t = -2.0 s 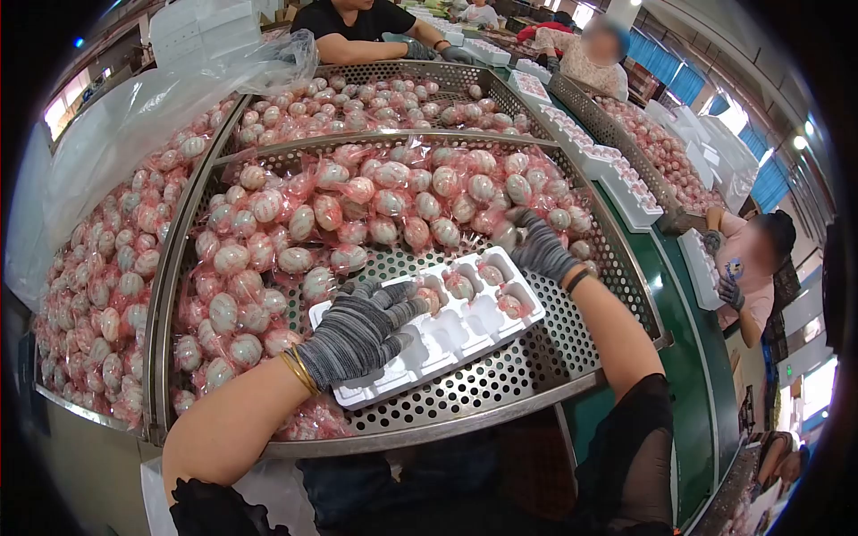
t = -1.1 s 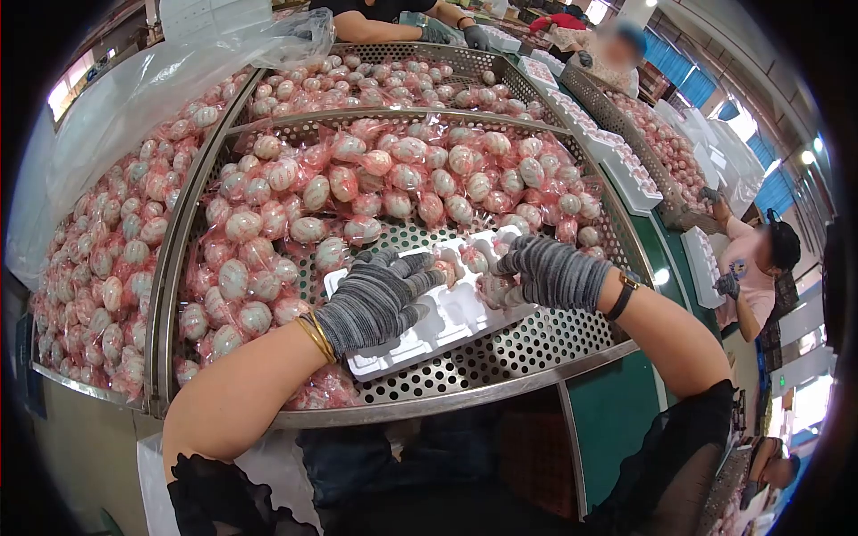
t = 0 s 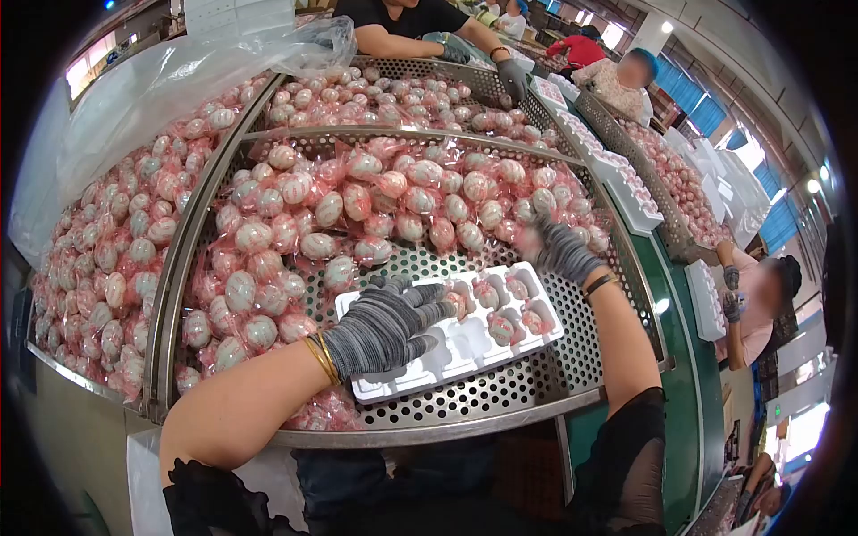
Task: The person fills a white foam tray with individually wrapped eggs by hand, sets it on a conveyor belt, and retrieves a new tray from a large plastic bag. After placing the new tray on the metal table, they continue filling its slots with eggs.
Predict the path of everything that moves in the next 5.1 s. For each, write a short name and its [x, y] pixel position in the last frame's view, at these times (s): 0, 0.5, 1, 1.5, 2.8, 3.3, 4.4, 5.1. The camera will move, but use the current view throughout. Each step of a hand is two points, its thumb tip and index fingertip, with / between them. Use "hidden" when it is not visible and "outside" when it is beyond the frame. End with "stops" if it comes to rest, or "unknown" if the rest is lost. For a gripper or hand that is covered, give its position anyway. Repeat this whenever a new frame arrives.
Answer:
wrapped egg: [530, 241] [478, 311] [466, 330] [467, 340] stops
wrapped egg: hidden hidden hidden hidden hidden [527, 217] [434, 349] [443, 344]
left hand: [428, 341]/[447, 308] [428, 342]/[444, 306] [429, 338]/[433, 287] [426, 339]/[433, 288] [393, 374]/[413, 295] [394, 376]/[413, 298] [379, 379]/[412, 293] [383, 378]/[413, 290]
right hand: [530, 247]/[526, 228] [491, 343]/[465, 312] [470, 344]/[460, 295] [480, 350]/[479, 310] [486, 253]/[484, 241] [526, 235]/[524, 192] [433, 356]/[431, 346] [494, 234]/[494, 201]

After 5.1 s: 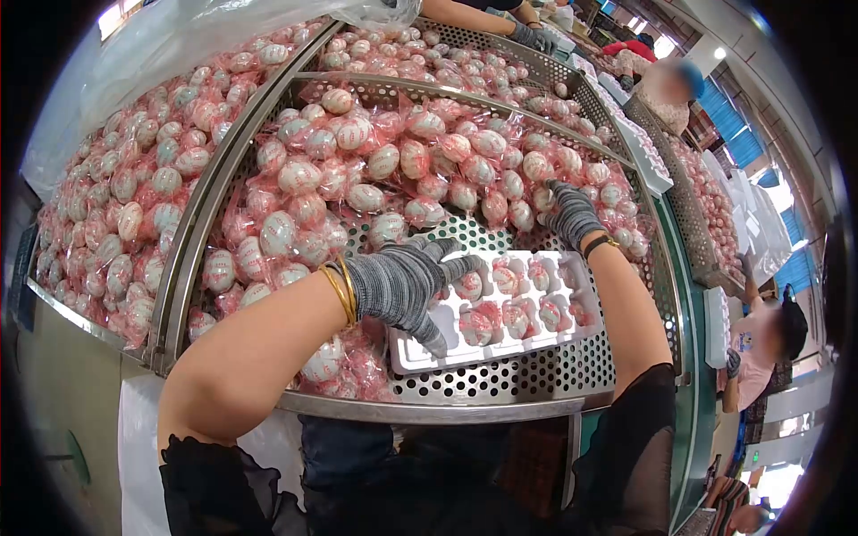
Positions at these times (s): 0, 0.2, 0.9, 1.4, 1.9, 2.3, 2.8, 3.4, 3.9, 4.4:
white foam egg tray: [493, 310] [507, 307] [499, 315] [491, 315] [483, 319] [500, 316] [517, 308] [625, 256] [725, 370] hidden
wrapped egg: [544, 200] [542, 202] [464, 307] [473, 312] [464, 322] [456, 322] [446, 321] [446, 321] hidden hidden
left hand: [430, 349]/[472, 260] [454, 333]/[496, 250] [411, 349]/[469, 259] [414, 354]/[468, 255] [413, 354]/[471, 260] [435, 322]/[455, 235] [424, 293]/[427, 270] [487, 159]/[518, 152] [259, 411]/[331, 313] [210, 446]/[227, 428]
right hand: [546, 218]/[550, 185] [544, 220]/[551, 188] [483, 318]/[479, 279] [483, 337]/[470, 297] [468, 328]/[455, 309] [460, 347]/[458, 328] [595, 284]/[573, 282] [698, 288]/[674, 262] [727, 369]/[735, 359] [678, 328]/[692, 304]

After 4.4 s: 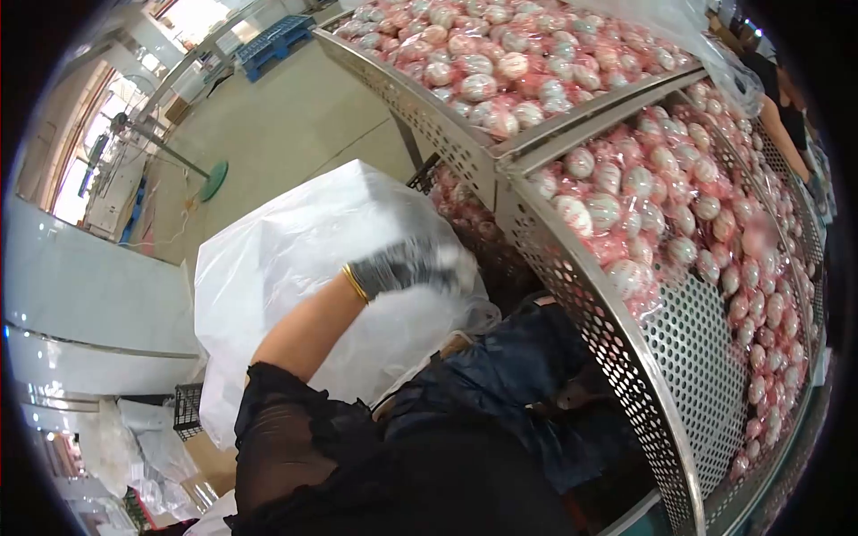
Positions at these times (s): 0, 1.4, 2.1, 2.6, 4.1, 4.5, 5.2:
white foam egg tray: hidden hidden hidden hidden hidden [560, 305] [721, 399]
left hand: [452, 258]/[470, 263] [369, 269]/[353, 257] [374, 263]/[367, 251] [458, 250]/[458, 229] unknown

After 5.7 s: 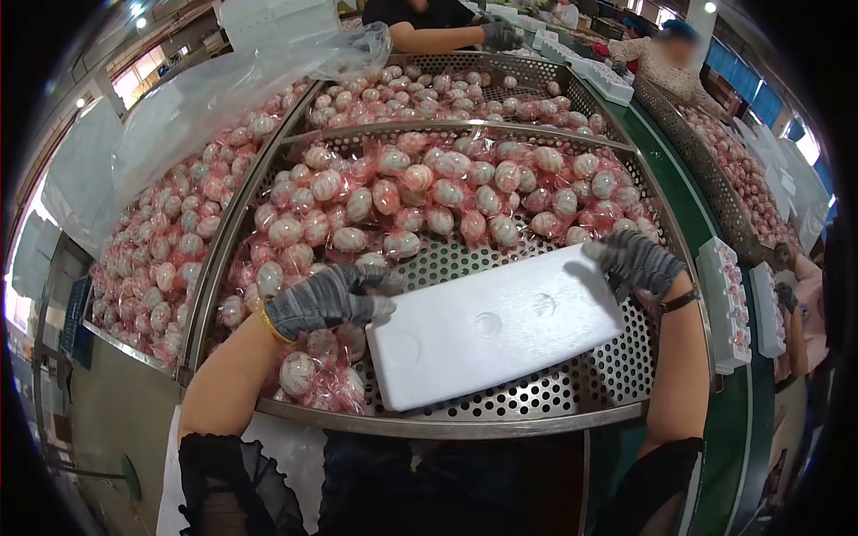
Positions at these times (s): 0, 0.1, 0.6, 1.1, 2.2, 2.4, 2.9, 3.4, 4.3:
white foam egg tray: [493, 326] [493, 322] [489, 350] [473, 350] [468, 372] [471, 375] [477, 364] [481, 370] [484, 373]
wrapped egg: hidden hidden hidden hidden [338, 337] [345, 337] [334, 275] [367, 295] [406, 349]
left hand: [388, 311]/[396, 290] [388, 287]/[397, 272] [395, 290]/[406, 273] [394, 296]/[404, 278] [364, 310]/[374, 291] [343, 345]/[351, 313] [343, 288]/[335, 257] [377, 331]/[373, 263] [393, 366]/[408, 339]
right hand: [585, 248]/[594, 266] [606, 225]/[607, 253] [586, 250]/[587, 268] [571, 293]/[568, 268] [539, 354]/[533, 310] [537, 362]/[533, 315] [528, 353]/[544, 313] [529, 356]/[539, 313] [527, 356]/[537, 315]

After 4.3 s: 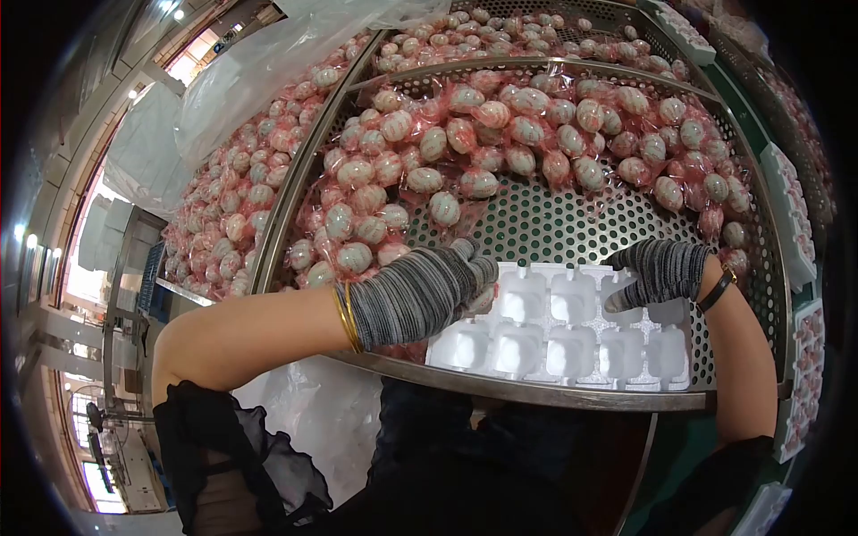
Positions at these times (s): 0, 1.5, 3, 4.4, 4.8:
wrapped egg: hidden hidden hidden [396, 242] [494, 242]
left hand: [462, 311]/[481, 283] [532, 318]/[515, 281] [403, 266]/[397, 249] [393, 264]/[420, 220] [461, 260]/[475, 196]
right hand: [607, 314]/[622, 270] [606, 308]/[614, 270] [595, 302]/[594, 271] [608, 297]/[604, 264] [607, 299]/[604, 267]

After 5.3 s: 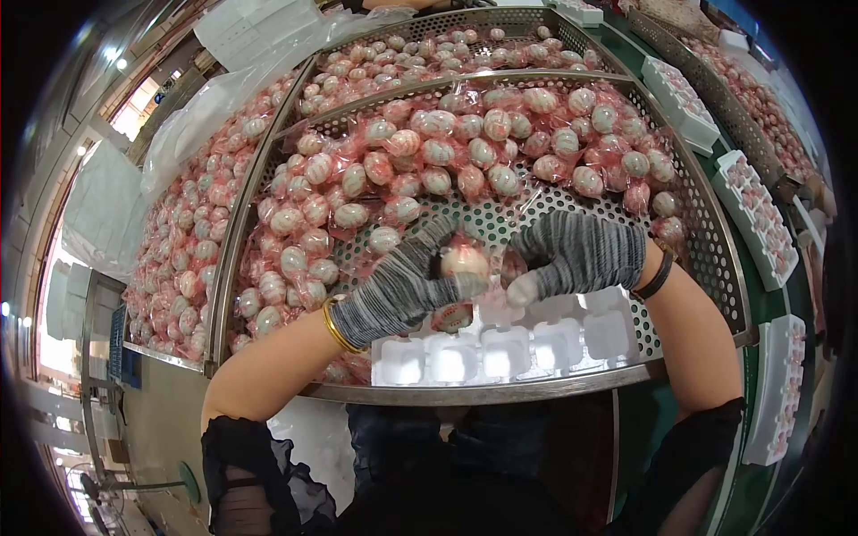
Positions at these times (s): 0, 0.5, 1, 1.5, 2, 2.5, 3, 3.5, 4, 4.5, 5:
white foam egg tray: [504, 335] [504, 335] [504, 335] [501, 334] [491, 330] [478, 330] [491, 335] [491, 337] [488, 335] [486, 336] [488, 346]
wrapped egg: [465, 267] [496, 285] [495, 299] [502, 308] [465, 306] [465, 306] hidden hidden hidden hidden hidden
wrapped egg: hidden hidden hidden hidden hidden [324, 233] [543, 280] [552, 299] [537, 309] [537, 310] hidden
left hand: [480, 290]/[473, 229] [498, 319]/[481, 268] [493, 325]/[504, 271] [516, 318]/[505, 301] [408, 268]/[420, 243] [336, 245]/[339, 218] [551, 295]/[536, 260] [558, 323]/[550, 271] [539, 321]/[530, 303] [549, 318]/[526, 302] [545, 308]/[536, 303]
right hand: [515, 291]/[524, 271] [534, 303]/[539, 292] [542, 292]/[533, 280] [570, 312]/[555, 268] [573, 292]/[562, 262] [553, 287]/[546, 259] [557, 290]/[547, 262] [560, 306]/[559, 277] [559, 309]/[566, 283] [555, 310]/[561, 282] [556, 303]/[550, 281]

